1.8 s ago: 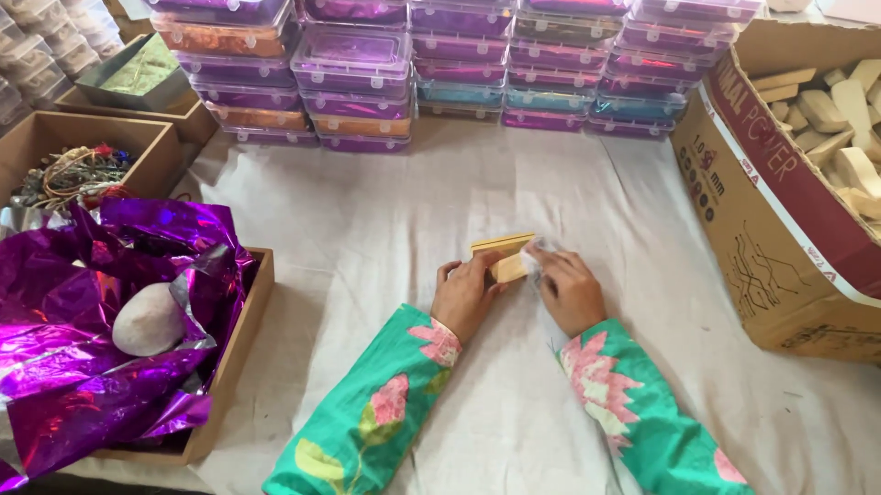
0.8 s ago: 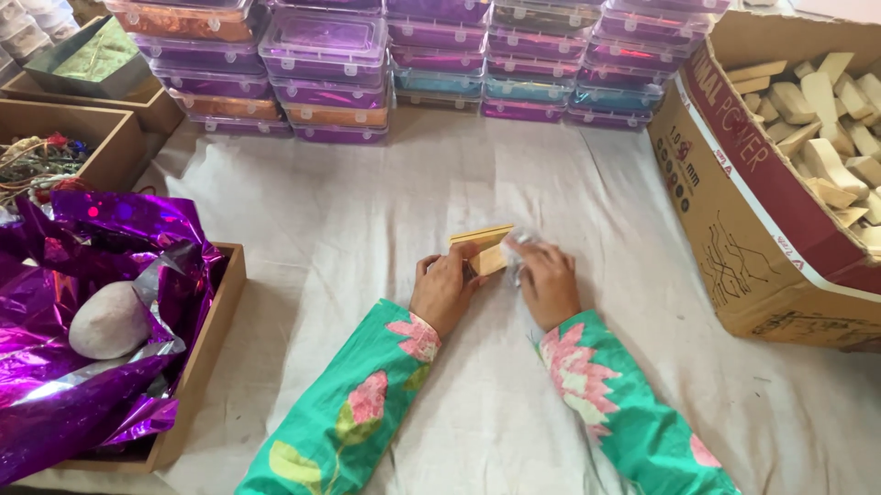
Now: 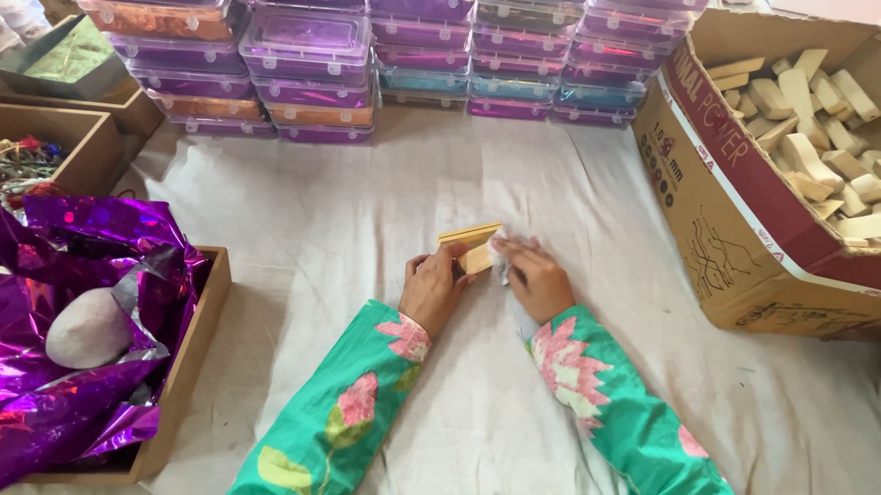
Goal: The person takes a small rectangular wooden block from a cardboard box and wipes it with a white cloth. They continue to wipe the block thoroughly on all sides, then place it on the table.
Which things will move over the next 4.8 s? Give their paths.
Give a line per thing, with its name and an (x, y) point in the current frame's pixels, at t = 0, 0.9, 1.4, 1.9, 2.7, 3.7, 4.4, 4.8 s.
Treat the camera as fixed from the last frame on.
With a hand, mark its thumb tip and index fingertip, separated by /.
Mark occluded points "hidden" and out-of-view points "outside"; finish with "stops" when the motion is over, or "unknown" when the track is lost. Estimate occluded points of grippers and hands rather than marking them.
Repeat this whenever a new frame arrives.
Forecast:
white cloth: (498, 253) (491, 256) (487, 256) (491, 255) (480, 254) (473, 255) (513, 246) (518, 253)
right hand: (509, 270)/(493, 248) (500, 274)/(484, 252) (501, 273)/(482, 253) (502, 274)/(482, 252) (498, 280)/(478, 259) (487, 283)/(467, 261) (526, 264)/(509, 239) (528, 264)/(509, 238)

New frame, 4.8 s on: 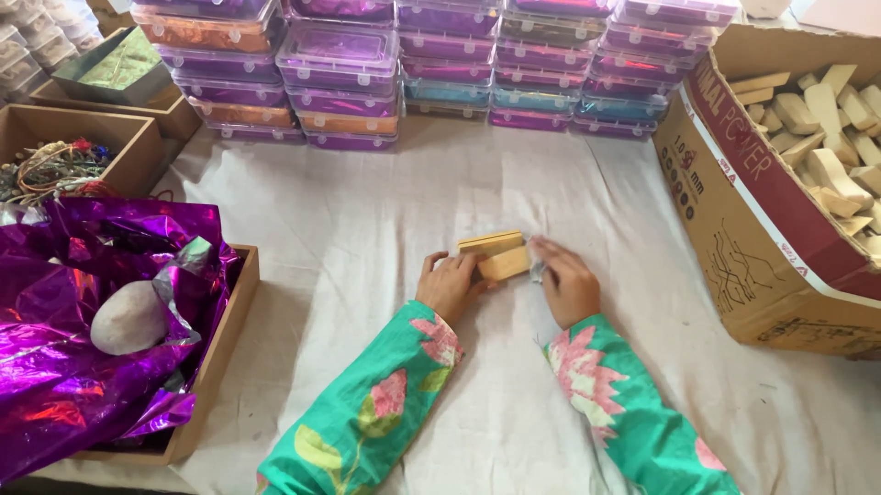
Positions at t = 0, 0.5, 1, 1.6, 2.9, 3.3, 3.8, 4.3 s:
white cloth: (535, 261) (520, 256) (518, 253) (516, 255) (494, 262) (518, 258) (533, 263) (505, 260)
right hand: (546, 272)/(527, 246) (525, 277)/(512, 260) (532, 278)/(512, 260) (531, 280)/(508, 261) (514, 288)/(490, 267) (535, 277)/(517, 257) (545, 271)/(527, 253) (520, 290)/(497, 275)

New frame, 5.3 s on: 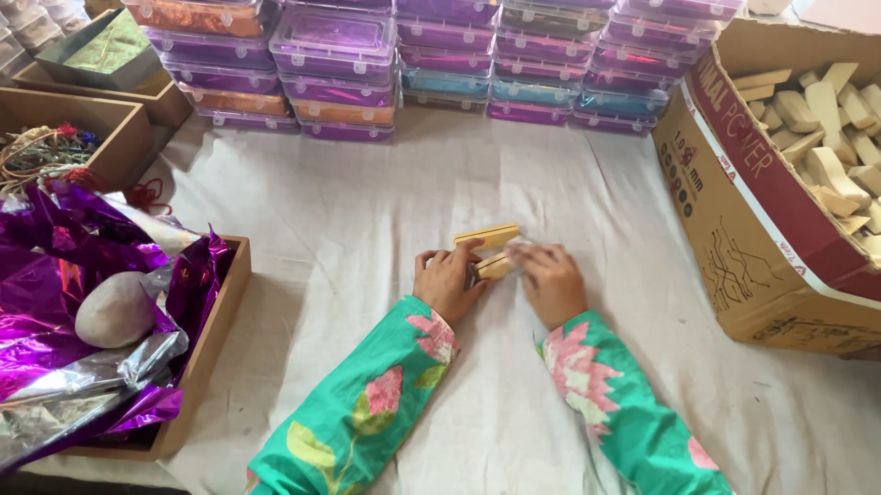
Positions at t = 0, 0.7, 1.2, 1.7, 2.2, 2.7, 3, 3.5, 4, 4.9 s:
white cloth: (516, 250) (513, 255) (505, 260) (508, 257) (497, 261) (496, 260) (530, 256) (524, 252) (521, 251) (526, 260)
right hand: (525, 276)/(505, 257) (523, 280)/(506, 256) (522, 282)/(504, 261) (520, 280)/(502, 258) (508, 285)/(492, 270) (508, 287)/(494, 269) (540, 268)/(524, 246) (536, 274)/(518, 251) (531, 274)/(514, 251) (538, 267)/(521, 242)

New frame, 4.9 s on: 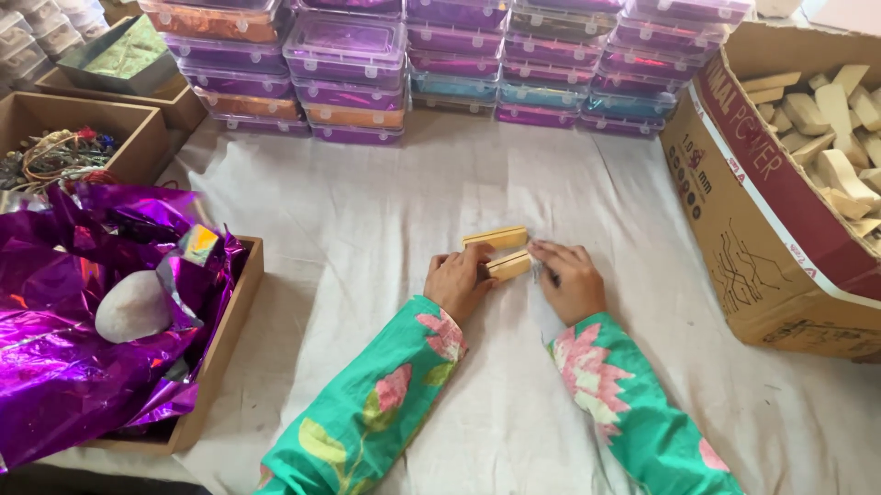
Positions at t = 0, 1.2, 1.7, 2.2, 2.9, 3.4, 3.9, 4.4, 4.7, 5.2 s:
small wooden block: (511, 265) (508, 254) (557, 228) stops
small wooden block: (496, 239) (496, 239) (499, 242) (498, 275) (503, 272) (508, 267) (507, 268) (509, 262) (506, 269) (503, 272)
white cloth: (534, 263) (535, 258) (584, 260) (522, 282) (534, 276) (541, 264) (542, 264) (509, 273) (534, 255) (528, 265)
left hand: (496, 283)/(486, 249) (493, 265)/(494, 242) (476, 270)/(480, 235) (495, 286)/(498, 261) stops
right hand: (546, 269)/(529, 245) (524, 268)/(526, 243) (581, 250)/(583, 235) (515, 288)/(513, 268) (530, 275)/(518, 261) (543, 265)/(532, 248) (543, 268)/(530, 252) (510, 298)/(497, 256) (543, 280)/(520, 248) (540, 290)/(519, 261)

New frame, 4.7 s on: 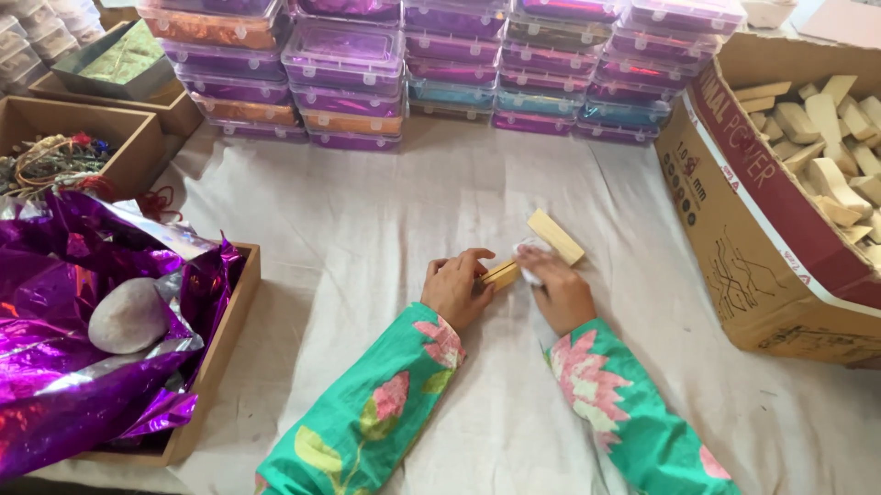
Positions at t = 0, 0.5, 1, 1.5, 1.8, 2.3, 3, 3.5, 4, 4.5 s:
small wooden block: (504, 274) (501, 276) (504, 275) (512, 268) (506, 270) (502, 272) (514, 265) (518, 262) (514, 264) (507, 269)
white cloth: (531, 260) (526, 270) (527, 265) (501, 281) (539, 257) (528, 258) (498, 270) (513, 270) (513, 271) (533, 261)
left hand: (491, 287)/(491, 257) (491, 290)/(488, 256) (492, 291)/(491, 254) (495, 294)/(491, 254) (495, 293)/(490, 253) (492, 292)/(490, 253) (484, 293)/(479, 278) (489, 287)/(481, 274) (489, 288)/(484, 267) (497, 291)/(486, 267)
right hand: (541, 284)/(517, 252) (538, 294)/(517, 266) (536, 289)/(518, 269) (515, 307)/(500, 286) (542, 274)/(528, 252) (534, 280)/(518, 259) (501, 307)/(483, 288) (519, 286)/(506, 271) (509, 288)/(504, 261) (537, 281)/(526, 252)

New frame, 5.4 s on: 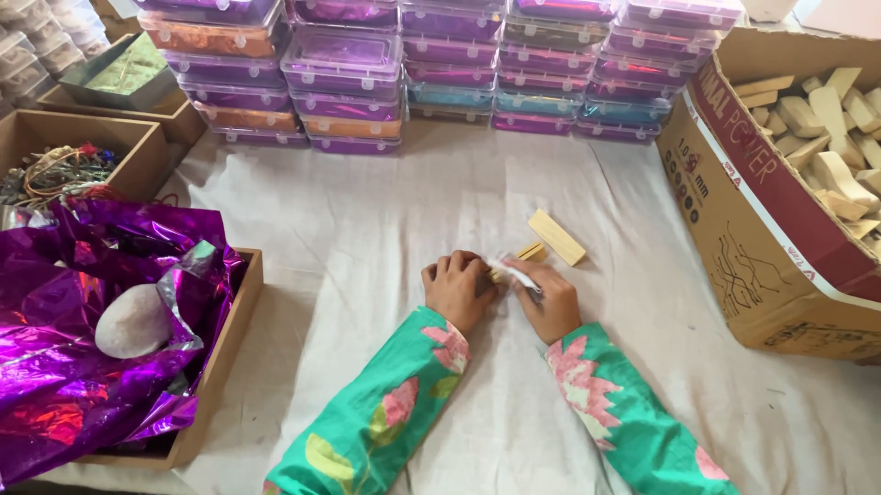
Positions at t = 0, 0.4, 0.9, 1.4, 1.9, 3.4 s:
small wooden block: (518, 261) (503, 273) (514, 262) stops
white cloth: (513, 272) (527, 273) (498, 289) (503, 287) (514, 278) (515, 280)
left hand: (498, 289)/(483, 268) (484, 282)/(486, 260) (479, 287)/(484, 244) (486, 290)/(485, 249) (486, 292)/(483, 249) (493, 290)/(487, 258)
right hand: (520, 282)/(510, 262) (521, 281)/(512, 259) (504, 304)/(497, 280) (511, 302)/(496, 275) (516, 292)/(503, 270) (523, 292)/(508, 270)

